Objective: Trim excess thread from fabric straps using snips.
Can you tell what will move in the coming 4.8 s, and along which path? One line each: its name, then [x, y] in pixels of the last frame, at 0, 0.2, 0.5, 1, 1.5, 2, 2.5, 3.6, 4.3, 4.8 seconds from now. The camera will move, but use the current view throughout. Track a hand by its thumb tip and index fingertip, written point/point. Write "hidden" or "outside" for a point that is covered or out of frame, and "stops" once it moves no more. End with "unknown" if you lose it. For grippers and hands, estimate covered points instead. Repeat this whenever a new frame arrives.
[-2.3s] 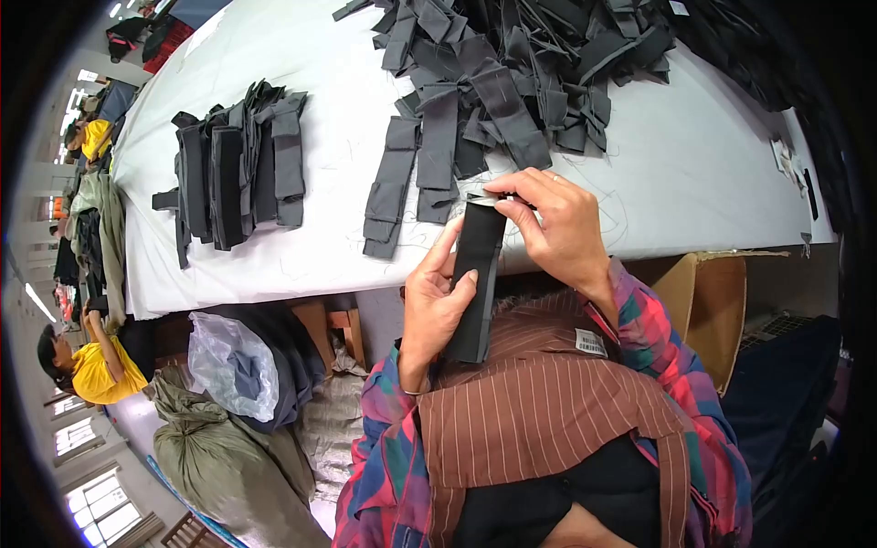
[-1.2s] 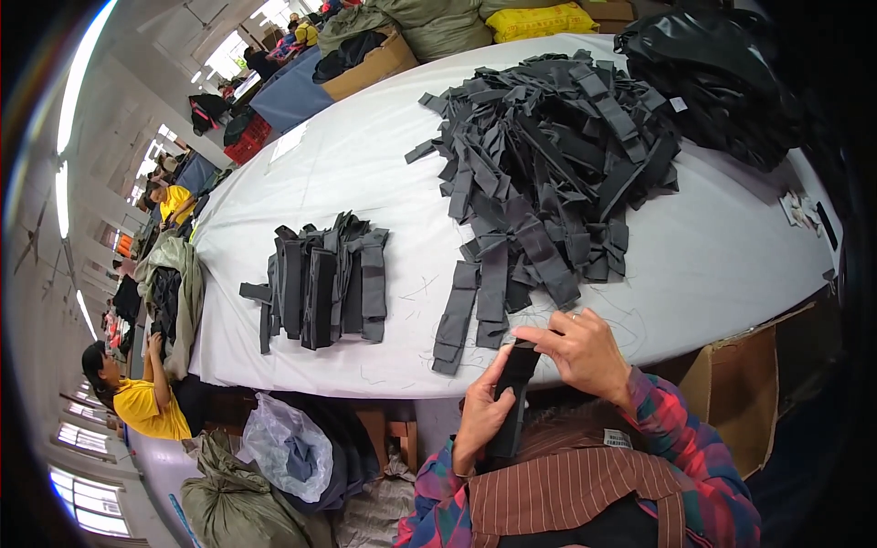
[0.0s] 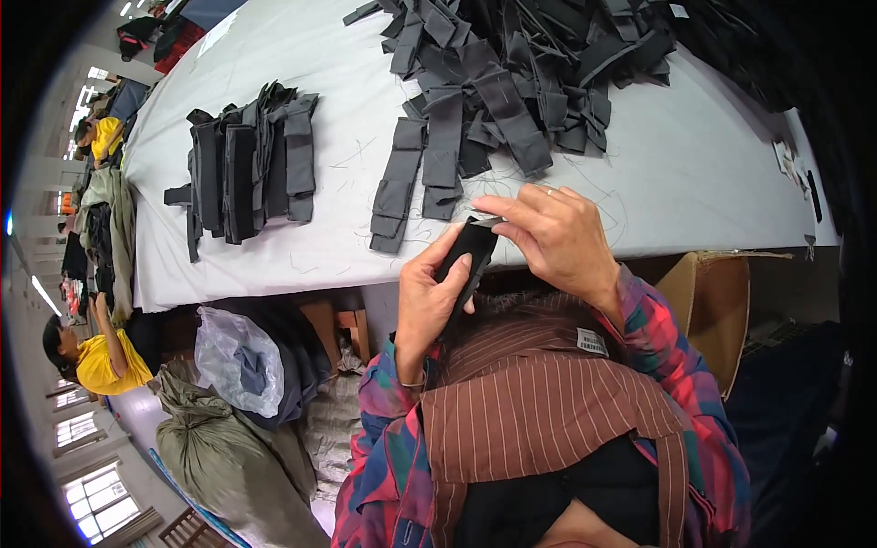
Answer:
thread snips with green ribbon: [499, 221] [498, 220] [510, 208] [504, 208] [516, 215] [502, 228] [502, 225] [497, 266] [484, 272] [505, 268]
left hand: [468, 257]/[466, 222] [470, 258]/[467, 221] [465, 259]/[464, 222] [468, 259]/[471, 227] [470, 263]/[467, 227] [474, 271]/[473, 233] [479, 275]/[476, 230] [477, 279]/[447, 210] [481, 294]/[463, 223] [462, 288]/[450, 223]
right hand: [502, 229]/[486, 204] [501, 228]/[486, 206] [513, 223]/[481, 215] [508, 224]/[476, 213] [515, 225]/[484, 208] [510, 233]/[502, 218] [510, 230]/[505, 219] [496, 272]/[490, 255] [484, 278]/[485, 266] [504, 271]/[500, 263]

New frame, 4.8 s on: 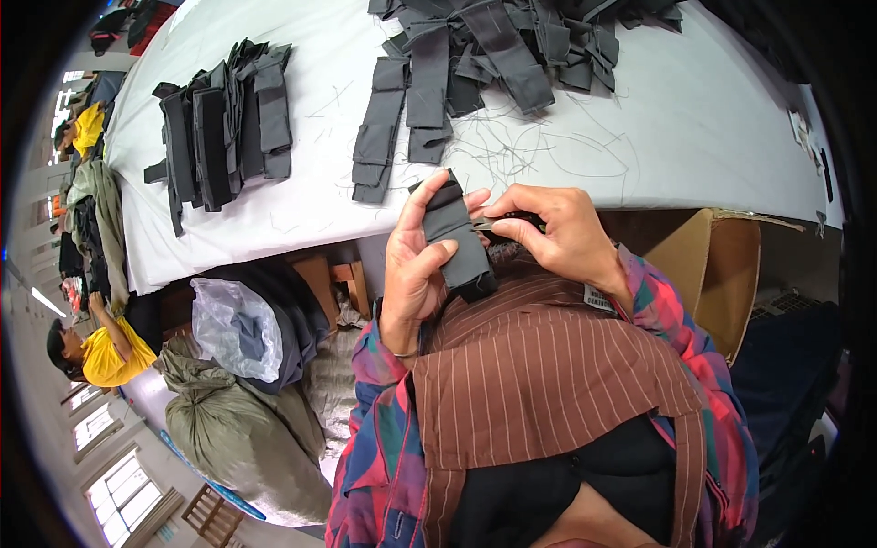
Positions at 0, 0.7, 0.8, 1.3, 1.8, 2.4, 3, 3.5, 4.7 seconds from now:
thread snips with green ribbon: [504, 219] [509, 213] [508, 212] [504, 217] [509, 218] [493, 265] [493, 256] [505, 218] [517, 205]
left hand: [456, 243]/[440, 171] [458, 249]/[450, 177] [458, 250]/[449, 178] [461, 252]/[453, 178] [462, 248]/[459, 178] [462, 243]/[458, 177] [459, 237]/[452, 174] [460, 247]/[458, 182] [460, 250]/[420, 189]
right hand: [503, 223]/[499, 214] [502, 216]/[502, 208] [504, 215]/[504, 207] [500, 219]/[501, 211] [499, 226]/[498, 219] [495, 276]/[495, 258] [494, 268]/[499, 250] [492, 236]/[489, 207] [483, 224]/[485, 208]

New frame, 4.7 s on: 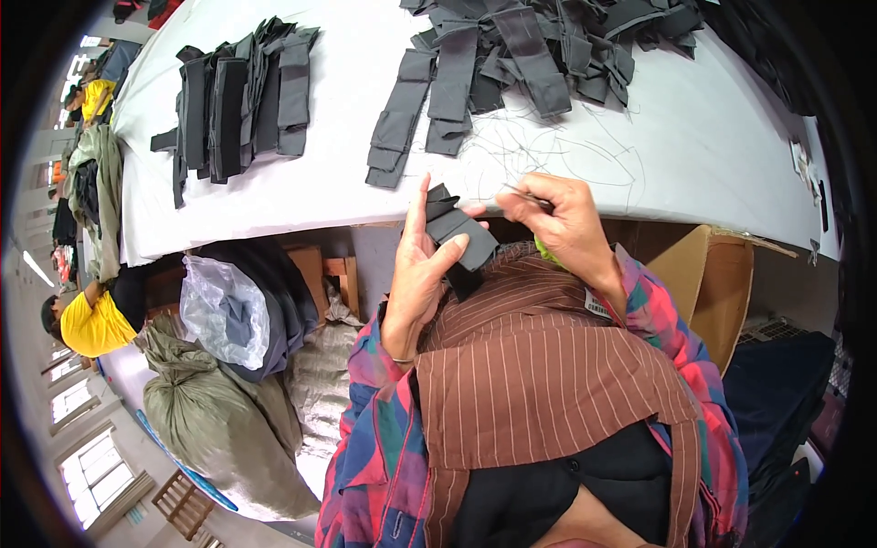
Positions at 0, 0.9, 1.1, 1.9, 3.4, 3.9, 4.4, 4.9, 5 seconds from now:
dark gray fabric strap: [460, 236] [471, 233] [484, 227] [491, 183] [466, 157] [473, 152] [473, 155] [463, 145] [448, 144]
thread snips with green ribbon: [532, 200] [512, 225] [545, 198] [540, 203] [533, 111] [529, 122] [508, 108] [553, 115] [549, 140]
left hand: [470, 240]/[435, 179] [471, 237]/[414, 147] [481, 243]/[432, 145] [476, 168]/[491, 158] [452, 141]/[457, 151] [453, 129]/[445, 145] [457, 129]/[438, 147] [471, 201]/[450, 168] [461, 187]/[434, 164]
right hand: [497, 215]/[501, 201] [491, 223]/[482, 206] [506, 191]/[514, 182] [533, 195]/[517, 181] [536, 126]/[538, 102] [530, 133]/[531, 108] [527, 126]/[530, 102] [553, 118]/[537, 115] [537, 146]/[525, 134]

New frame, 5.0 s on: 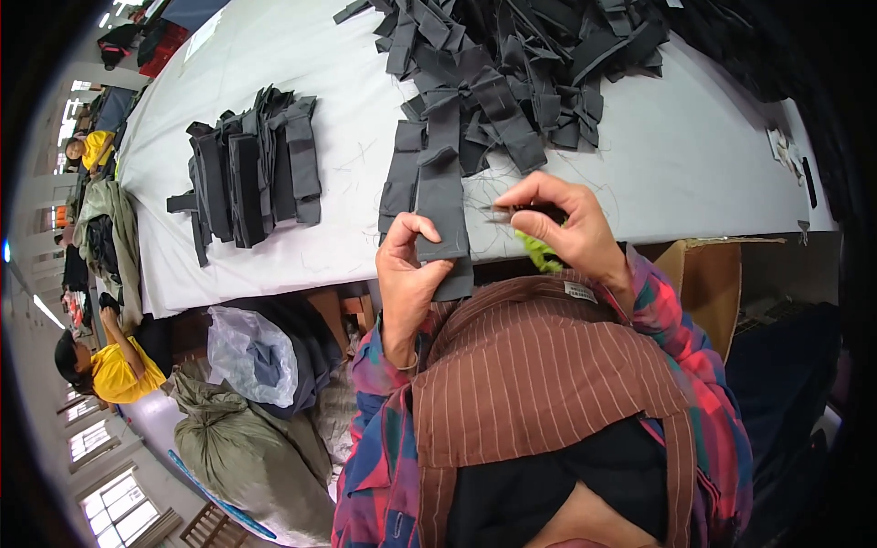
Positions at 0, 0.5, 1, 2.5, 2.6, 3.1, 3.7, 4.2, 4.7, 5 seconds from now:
dark gray fabric strap: [443, 219] [449, 212] [448, 214] [433, 228] [434, 228] [441, 224] [456, 222] stops
thread snips with green ribbon: [521, 212] [512, 242] [505, 244] [498, 260] [497, 260] [495, 256] [506, 216] [500, 222] [519, 269] [493, 235]
left hand: [456, 253]/[433, 238] [468, 249]/[445, 242] [472, 248]/[447, 242] [448, 242]/[413, 224] [431, 240]/[402, 230] [454, 254]/[441, 228] [470, 263]/[454, 226] [472, 262]/[455, 224] [472, 261]/[455, 226] [477, 268]/[464, 240]
right hand: [511, 220]/[502, 208] [506, 247]/[508, 235] [501, 251]/[504, 240] [486, 266]/[481, 257] [492, 269]/[482, 260] [492, 258]/[482, 247] [502, 221]/[498, 208] [500, 241]/[473, 232] [521, 284]/[498, 285] [492, 242]/[484, 224]

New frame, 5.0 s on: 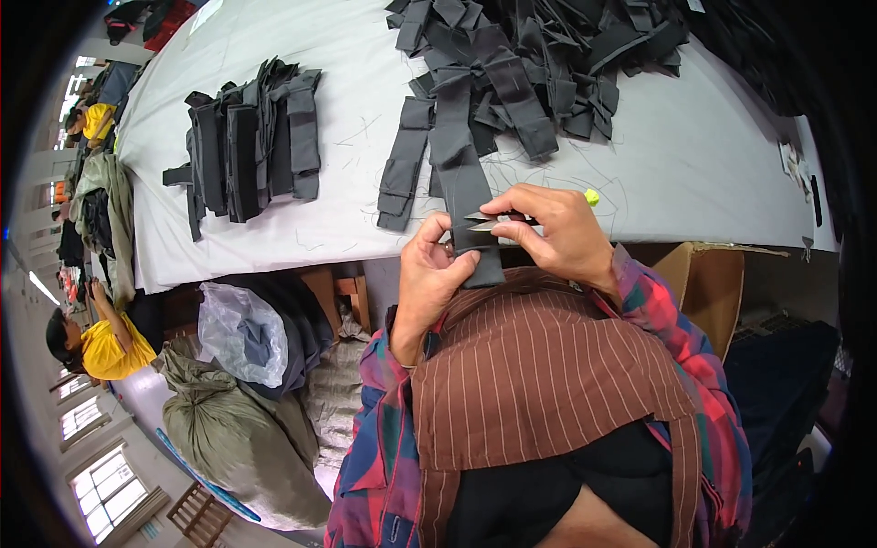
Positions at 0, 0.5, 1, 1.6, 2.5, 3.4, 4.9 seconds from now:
dark gray fabric strap: [466, 203] [474, 204] [470, 190] [448, 199] [460, 190] [438, 191] [476, 223]
thread snips with green ribbon: [499, 221] [477, 227] [478, 235] [550, 246] [497, 178] [537, 140] [550, 137]
left hand: [479, 254]/[467, 224] [480, 258]/[473, 228] [476, 254]/[474, 233] [463, 243]/[453, 210] [470, 253]/[463, 220] [449, 254]/[439, 206] [477, 210]/[452, 179]
right hand: [497, 228]/[490, 208] [485, 232]/[493, 219] [480, 236]/[470, 217] [520, 279]/[520, 276] [475, 193]/[475, 196] [506, 158]/[509, 124] [523, 142]/[507, 140]

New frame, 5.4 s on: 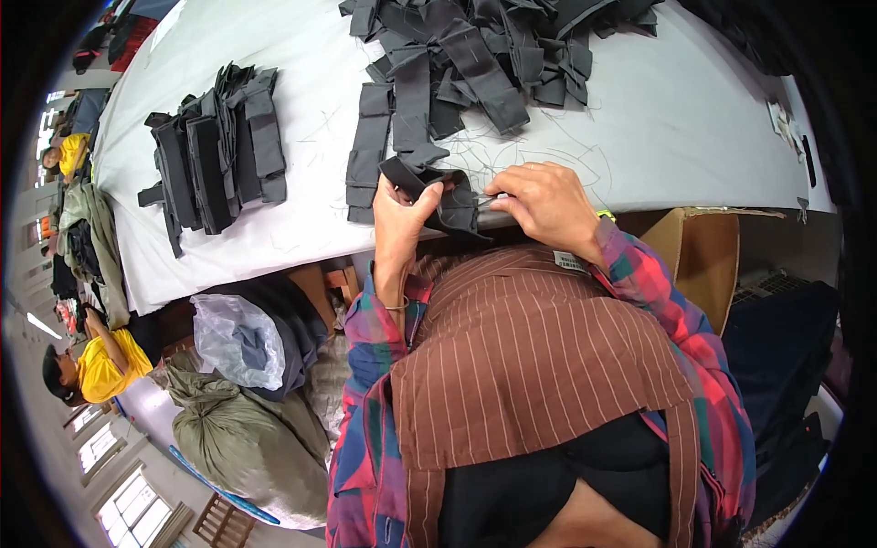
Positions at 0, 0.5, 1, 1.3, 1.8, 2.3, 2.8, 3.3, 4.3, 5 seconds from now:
dark gray fabric strap: [445, 196] [448, 195] [453, 204] [447, 196] [447, 207] [445, 198] [445, 197] [445, 195] [437, 208] [395, 240]
thread snips with green ribbon: [496, 199] [489, 201] [494, 212] [486, 199] [481, 195] [482, 207] [475, 207] [479, 205] [486, 196] [520, 166]
left hand: [442, 184]/[424, 164] [448, 184]/[430, 163] [451, 194]/[430, 170] [442, 188]/[424, 166] [442, 188]/[420, 159] [439, 193]/[421, 168] [441, 191]/[420, 165] [442, 191]/[421, 165] [426, 209]/[411, 184] [357, 252]/[353, 205]
right hand: [499, 203]/[498, 192] [491, 206]/[488, 194] [493, 216]/[494, 208] [488, 203]/[489, 193] [489, 200]/[481, 184] [483, 210]/[482, 199] [477, 210]/[473, 199] [483, 209]/[480, 196] [494, 199]/[486, 189] [501, 176]/[490, 165]

